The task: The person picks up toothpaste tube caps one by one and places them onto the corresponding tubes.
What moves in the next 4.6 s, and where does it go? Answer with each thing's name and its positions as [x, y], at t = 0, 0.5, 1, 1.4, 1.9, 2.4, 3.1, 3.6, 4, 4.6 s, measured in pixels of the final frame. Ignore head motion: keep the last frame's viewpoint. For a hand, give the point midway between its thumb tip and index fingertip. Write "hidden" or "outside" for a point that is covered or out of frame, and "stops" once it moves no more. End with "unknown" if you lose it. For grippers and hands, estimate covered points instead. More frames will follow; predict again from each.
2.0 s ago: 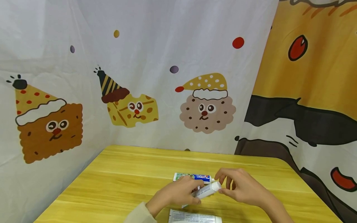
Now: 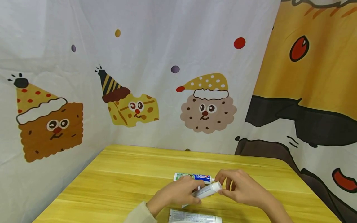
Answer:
white toothpaste tube: [201, 194] [201, 194] [201, 194] [201, 194] [201, 194] [202, 195] [200, 201] [196, 201] stops
wide white toothpaste cap: [217, 186] [217, 186] [217, 187] [218, 186] [217, 187] [219, 190] [217, 204] stops
left hand: [203, 198] [204, 199] [203, 199] [204, 200] [205, 201] [204, 202] [199, 206] [199, 205] [201, 193] [201, 192]
right hand: [217, 189] [217, 191] [217, 192] [218, 191] [220, 189] [226, 179] [229, 177] [231, 182] [237, 188] [238, 191]

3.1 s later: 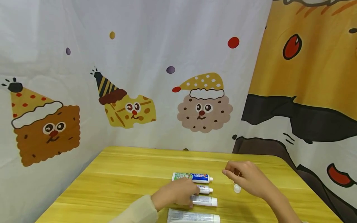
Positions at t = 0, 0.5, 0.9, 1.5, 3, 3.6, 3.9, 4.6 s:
green and white toothpaste tube: [201, 190] [201, 190] [197, 189] [198, 189] [197, 186] [197, 178] stops
medium white toothpaste cap: [237, 188] [237, 188] [237, 188] [238, 187] [232, 185] [223, 169] [216, 167] [214, 169]
left hand: [197, 205] [197, 204] [198, 192] [199, 191] [200, 188] [201, 181] [200, 182] [202, 180]
right hand: [226, 176] [227, 180] [234, 186] [236, 189] [231, 190] [222, 171] [216, 169] [214, 171]

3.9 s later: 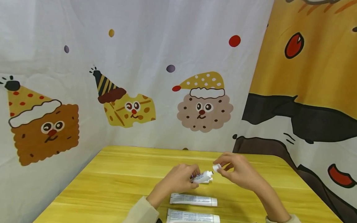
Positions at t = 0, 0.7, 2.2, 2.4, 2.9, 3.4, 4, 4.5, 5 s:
medium white toothpaste cap: [217, 168] [214, 169] [210, 171] stops
right hand: [216, 169] [214, 171] [210, 173] stops

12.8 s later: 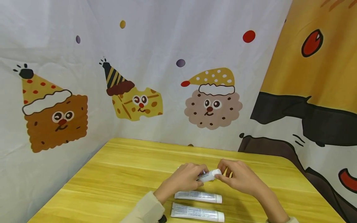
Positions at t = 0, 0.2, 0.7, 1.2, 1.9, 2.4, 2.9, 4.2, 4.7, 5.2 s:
green and white toothpaste tube: [203, 178] [203, 177] [203, 177] [203, 177] [203, 176] [202, 173] [202, 174] [199, 185] stops
medium white toothpaste cap: [217, 173] [217, 173] [217, 173] [217, 172] [217, 170] [215, 169] [215, 172] [218, 186] stops
left hand: [207, 180] [207, 180] [207, 180] [207, 180] [209, 178] [207, 176] [204, 176] [205, 179] [202, 174] [199, 176]
right hand: [217, 176] [218, 176] [219, 174] [218, 174] [218, 174] [219, 170] [223, 168] [233, 164] [235, 176] [238, 181]

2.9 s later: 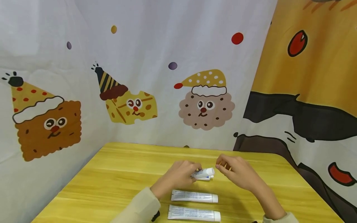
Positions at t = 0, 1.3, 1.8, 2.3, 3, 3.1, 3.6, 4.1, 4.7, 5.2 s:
green and white toothpaste tube: [197, 175] [194, 186] stops
medium white toothpaste cap: [210, 172] [213, 186] stops
blue Crest toothpaste tube: [204, 179] [204, 179] [204, 179] [198, 176] [198, 175] [198, 175] [200, 166] [203, 166] [205, 173] [203, 173]
small white toothpaste cap: hidden [236, 178] [236, 178] [236, 178] [237, 178] [237, 177] [239, 166] [233, 157] [224, 162] [224, 163]
left hand: [199, 176] [201, 179] [198, 175] [194, 177] [194, 177] [195, 176] [199, 169] [203, 169] [206, 177] [206, 176]
right hand: [217, 168] [227, 163] [230, 175] [233, 180] [240, 181] [240, 180] [238, 167] [234, 158] [224, 163] [225, 163]

